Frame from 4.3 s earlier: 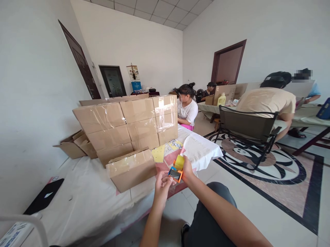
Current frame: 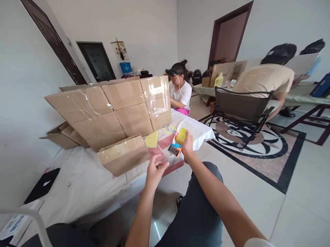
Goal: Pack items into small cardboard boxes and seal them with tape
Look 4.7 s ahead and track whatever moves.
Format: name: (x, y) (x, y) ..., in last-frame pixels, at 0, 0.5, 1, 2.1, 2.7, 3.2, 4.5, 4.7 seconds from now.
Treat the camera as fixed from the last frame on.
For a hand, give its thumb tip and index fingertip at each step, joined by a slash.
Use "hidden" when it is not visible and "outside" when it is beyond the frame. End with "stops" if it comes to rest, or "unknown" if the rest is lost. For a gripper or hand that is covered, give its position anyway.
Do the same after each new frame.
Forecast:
strip of clear tape: (167, 158) (163, 156) (155, 164) (146, 164) (146, 164) (144, 164) stops
left hand: (169, 162)/(163, 157) (158, 159)/(154, 156) (151, 157)/(149, 160) (145, 157)/(144, 159) (142, 157)/(142, 159) (140, 156)/(141, 159) (133, 158)/(133, 159) (135, 157)/(136, 159)
right hand: (187, 130)/(182, 134) (193, 127)/(186, 132) (177, 131)/(176, 136) (146, 159)/(149, 165) (145, 161)/(151, 166) (144, 161)/(149, 166) (144, 161)/(149, 167) (146, 159)/(151, 165)

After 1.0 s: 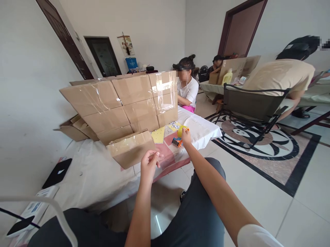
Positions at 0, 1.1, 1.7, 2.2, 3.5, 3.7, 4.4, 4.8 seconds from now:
strip of clear tape: (163, 159) (154, 159) (153, 159) (152, 158) (149, 159) (150, 159) (143, 134) (132, 132)
left hand: (159, 152)/(157, 155) (153, 152)/(152, 154) (151, 152)/(150, 154) (148, 151)/(149, 154) (142, 152)/(141, 153) (143, 151)/(143, 153) (138, 150)/(141, 141) (136, 149)/(139, 141)
right hand: (183, 128)/(183, 133) (154, 154)/(157, 159) (153, 156)/(159, 161) (153, 156)/(157, 161) (153, 156)/(157, 162) (154, 154)/(159, 160) (144, 132)/(149, 137) (133, 129)/(136, 133)

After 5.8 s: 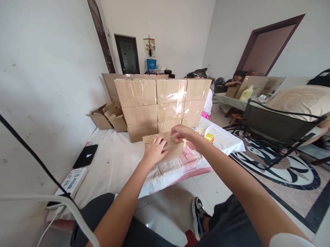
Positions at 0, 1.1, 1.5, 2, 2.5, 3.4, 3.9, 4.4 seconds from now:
left hand: (166, 151)/(167, 143) (163, 129)/(163, 132) (170, 130)/(168, 132) (170, 124)/(167, 126) (174, 130)/(169, 134) (175, 128)/(171, 134) (177, 135)/(172, 135) (174, 137)/(171, 131)
right hand: (171, 132)/(172, 131) (170, 136)/(175, 136) (172, 141)/(171, 142) (177, 149)/(179, 135) (178, 149)/(176, 144) (172, 149)/(174, 139) (173, 149)/(180, 134) (175, 149)/(184, 132)

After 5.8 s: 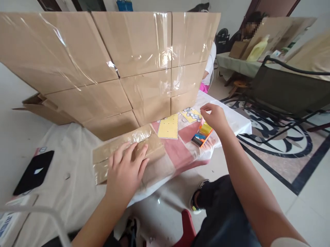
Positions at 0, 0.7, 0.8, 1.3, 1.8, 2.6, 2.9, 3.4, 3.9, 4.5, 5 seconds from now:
small long cardboard box: (128, 152) (134, 147) stops
small white sticker: hidden hidden hidden (198, 114) (198, 114) (198, 114) (198, 114) (198, 114) (198, 114) (204, 111) (205, 100)
left hand: (144, 158)/(146, 146) (173, 186)/(175, 185) (173, 187)/(175, 185) (174, 192)/(174, 187) (172, 191)/(173, 186) stops
right hand: (204, 112)/(201, 111) (198, 116)/(196, 115) (197, 116)/(194, 114) (196, 118)/(194, 117) (200, 113)/(199, 114) (199, 113)/(197, 111) (199, 113)/(196, 112) (198, 116)/(196, 117) (199, 115)/(199, 115) (198, 114)/(202, 111) (205, 100)/(207, 99)

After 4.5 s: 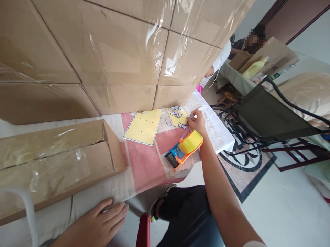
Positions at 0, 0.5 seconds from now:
small white sticker: (194, 117) (203, 105)
right hand: (187, 118)/(191, 116) (202, 104)/(204, 105)

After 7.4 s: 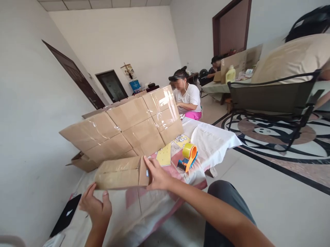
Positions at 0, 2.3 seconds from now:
left hand: (106, 190)/(97, 181) (105, 206)/(112, 199)
right hand: (146, 191)/(146, 154) (83, 177)/(85, 173)

